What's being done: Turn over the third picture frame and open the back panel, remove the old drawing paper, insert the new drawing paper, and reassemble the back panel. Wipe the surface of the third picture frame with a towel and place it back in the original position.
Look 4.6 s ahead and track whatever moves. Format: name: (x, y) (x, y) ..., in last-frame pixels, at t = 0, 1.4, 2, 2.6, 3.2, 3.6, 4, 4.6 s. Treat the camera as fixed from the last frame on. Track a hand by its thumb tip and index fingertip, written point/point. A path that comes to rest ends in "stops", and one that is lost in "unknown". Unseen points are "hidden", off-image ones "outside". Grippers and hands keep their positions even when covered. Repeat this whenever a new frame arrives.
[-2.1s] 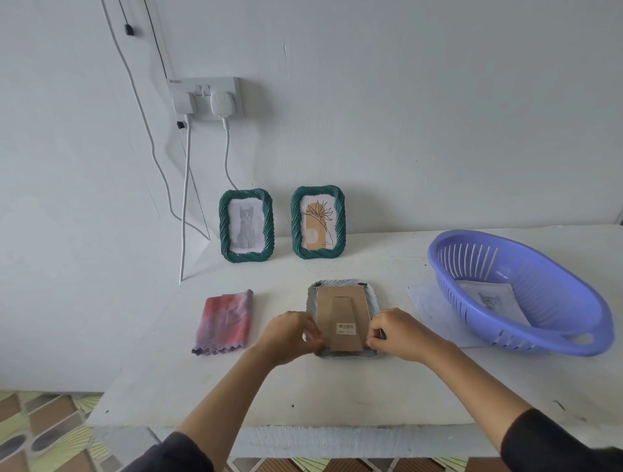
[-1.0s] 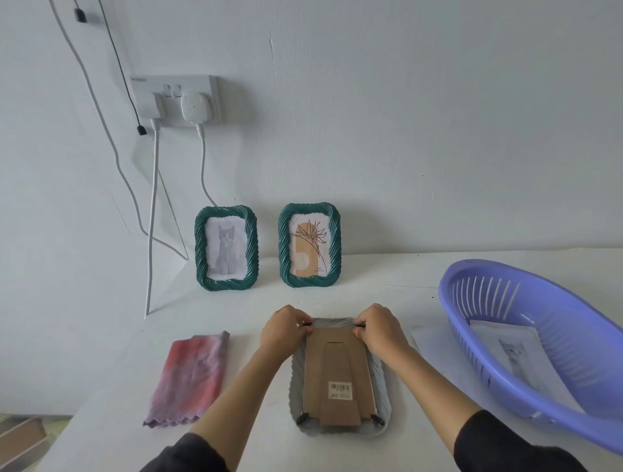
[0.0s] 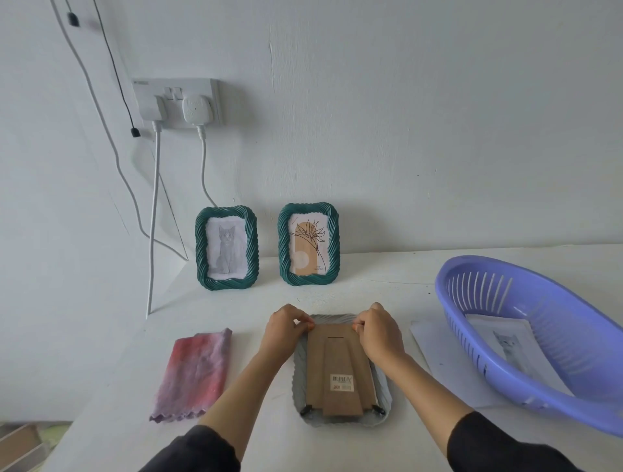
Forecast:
grey picture frame: (342, 369) (332, 370) (335, 381) (333, 381) (334, 386) (334, 386) (335, 384) (331, 380)
pink and purple towel: (193, 376) (193, 376) (193, 376) (193, 376) (224, 365) (339, 327) (340, 346) (350, 398)
left hand: (310, 321)/(313, 322) (310, 293)/(316, 292) (302, 354)/(299, 333) (246, 336)/(202, 320) (225, 325)/(242, 345) (290, 278)/(326, 280) (299, 341)/(302, 324) (300, 343)/(299, 323)
right hand: (364, 322)/(359, 328) (318, 309)/(308, 304) (361, 353)/(366, 328) (362, 353)/(368, 327) (346, 332)/(364, 309) (329, 312)/(331, 302) (350, 350)/(315, 324) (360, 397)/(319, 394)

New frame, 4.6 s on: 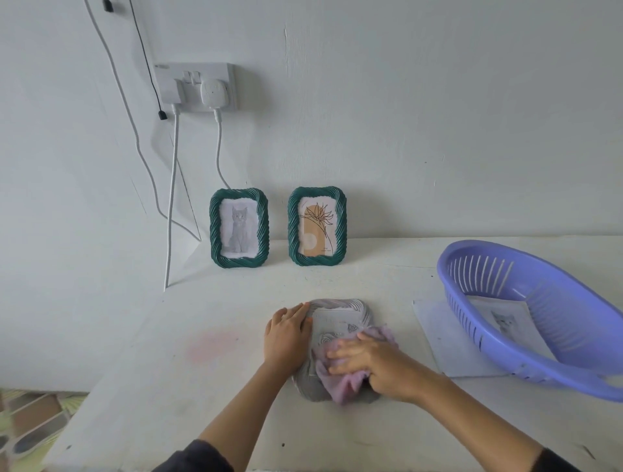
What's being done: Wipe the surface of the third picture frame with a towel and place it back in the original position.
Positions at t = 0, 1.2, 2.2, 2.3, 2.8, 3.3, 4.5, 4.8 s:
grey picture frame: (336, 349) (337, 350) (339, 351) (339, 351) (339, 349) (340, 349) (342, 309) (374, 241)
pink and purple towel: (352, 363) (359, 328) (320, 311) (289, 316) (216, 337) (200, 343) stops
left hand: (307, 316)/(306, 299) (307, 316)/(307, 299) (313, 289)/(322, 297) (284, 290)/(289, 295) (222, 309)/(203, 320) (232, 317)/(229, 298) (313, 308)/(308, 289) (344, 246)/(340, 231)
right hand: (362, 365)/(324, 361) (367, 321)/(341, 316) (340, 292)/(333, 298) (356, 304)/(359, 296) (361, 326)/(366, 304) (362, 326)/(365, 305) (371, 312)/(368, 307) (402, 248)/(400, 242)

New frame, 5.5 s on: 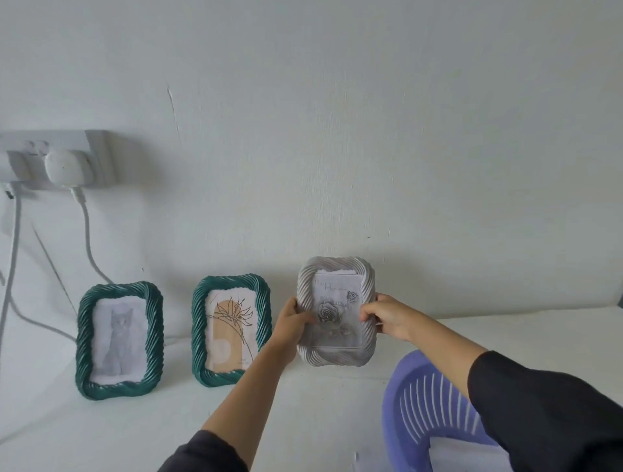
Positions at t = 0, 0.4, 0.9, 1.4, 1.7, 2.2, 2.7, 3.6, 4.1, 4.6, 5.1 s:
white drawing paper sheet: (374, 462) (374, 462) (374, 462) (374, 462) (374, 462) (374, 462) outside (357, 432) (422, 314) (450, 427) (445, 439)
purple plastic basket: (462, 428) (462, 428) (462, 428) (462, 428) (462, 428) (462, 428) (507, 464) outside outside outside outside
left hand: (315, 322)/(312, 306) (314, 330)/(308, 315) (307, 334)/(310, 325) (309, 336)/(312, 328) (308, 337)/(306, 324) (306, 366)/(299, 352) outside outside outside outside/(388, 420) (409, 471)/(387, 416)
right hand: (362, 321)/(359, 310) (359, 329)/(358, 319) (366, 345)/(363, 334) (370, 347)/(368, 337) (371, 346)/(371, 338) (389, 338)/(395, 309) outside/(395, 436) outside/(395, 436) (474, 421)/(449, 403) outside/(502, 471) outside/(484, 420)

